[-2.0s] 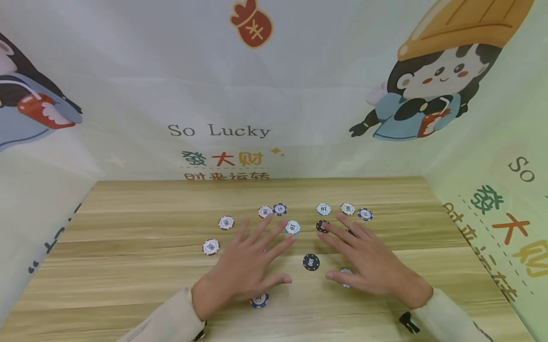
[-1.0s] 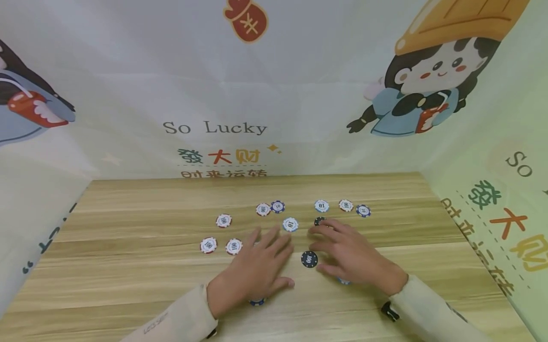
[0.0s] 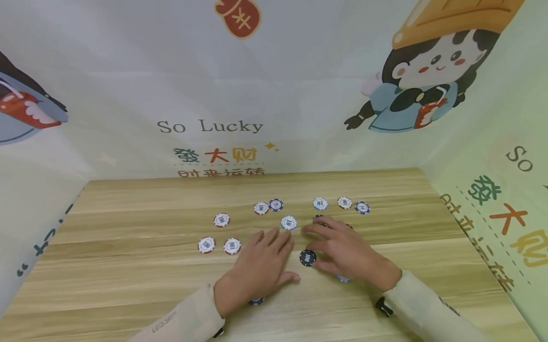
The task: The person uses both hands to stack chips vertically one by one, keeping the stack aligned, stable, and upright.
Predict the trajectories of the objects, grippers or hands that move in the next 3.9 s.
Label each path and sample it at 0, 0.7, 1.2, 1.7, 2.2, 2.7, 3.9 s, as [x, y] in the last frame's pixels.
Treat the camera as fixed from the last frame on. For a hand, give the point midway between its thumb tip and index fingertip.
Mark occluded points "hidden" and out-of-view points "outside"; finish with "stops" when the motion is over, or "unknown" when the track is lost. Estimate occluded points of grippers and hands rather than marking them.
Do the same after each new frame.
black 100 poker chip: [307, 257] [300, 262] [296, 265] [292, 270] [290, 273] stops
left hand: [289, 250] [284, 256] [280, 259] [277, 263] stops
right hand: [301, 252] [293, 255] [290, 259] [287, 264] [285, 267] [296, 262] [333, 264]

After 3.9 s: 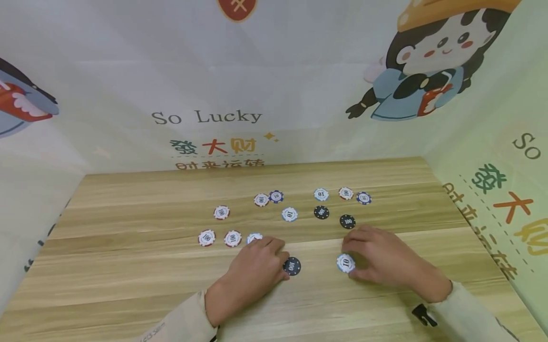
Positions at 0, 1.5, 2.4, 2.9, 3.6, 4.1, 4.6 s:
light blue 10 poker chip: [346, 263] [341, 264] [322, 261] [308, 261] [294, 264] stops
right hand: [334, 255] [328, 259] [310, 256] [298, 255] [286, 257] stops

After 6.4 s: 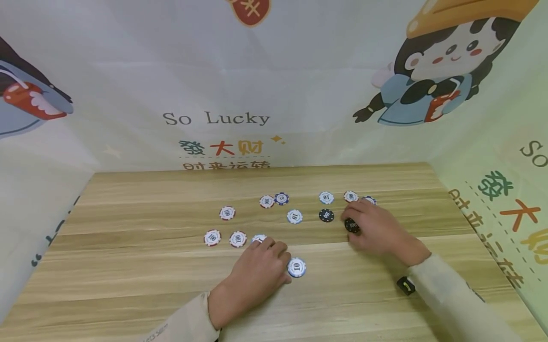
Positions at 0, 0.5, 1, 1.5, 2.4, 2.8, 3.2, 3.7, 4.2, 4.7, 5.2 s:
black 100 poker chip: [352, 225] [352, 224] [353, 226] [349, 231] [337, 238] [332, 240] [325, 244] [315, 249] [306, 257] [300, 263] [298, 265]
right hand: [335, 222] [339, 222] [341, 225] [337, 228] [325, 233] [322, 237] [314, 239] [305, 244] [295, 251] [290, 255] [288, 259]

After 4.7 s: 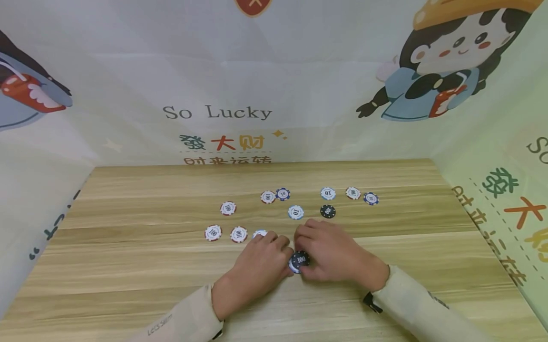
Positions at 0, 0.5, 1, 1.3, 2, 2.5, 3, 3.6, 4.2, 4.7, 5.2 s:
right hand: [291, 251] [289, 255] [288, 255] [289, 255] [289, 255] [297, 244] [311, 228] [318, 212] stops

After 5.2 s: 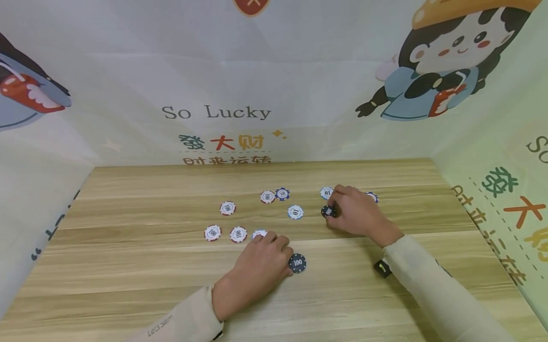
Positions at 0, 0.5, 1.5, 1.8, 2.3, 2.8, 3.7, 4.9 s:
black 100 poker chip: [329, 211] [330, 216] [320, 231] [315, 242] [307, 255] [300, 260] stops
right hand: [320, 210] [320, 215] [311, 228] [306, 237] [298, 250] [293, 255] [291, 255] [328, 220]

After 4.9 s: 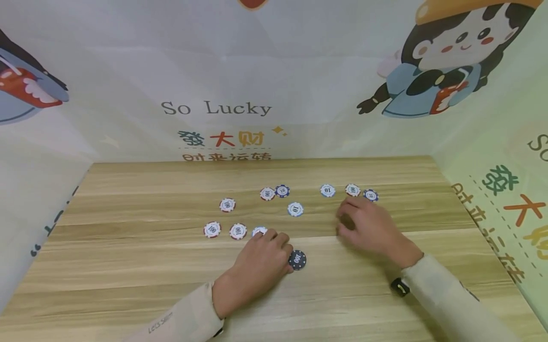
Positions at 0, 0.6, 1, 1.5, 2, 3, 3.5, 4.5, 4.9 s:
dark blue poker chip: [370, 195] [370, 195] [371, 196] [371, 199] [370, 204] [345, 220] [333, 229] [307, 251] [300, 255]
right hand: [328, 217] [348, 200] [355, 196] [354, 196] [354, 200] [331, 215] [320, 223] [295, 244] [290, 249]

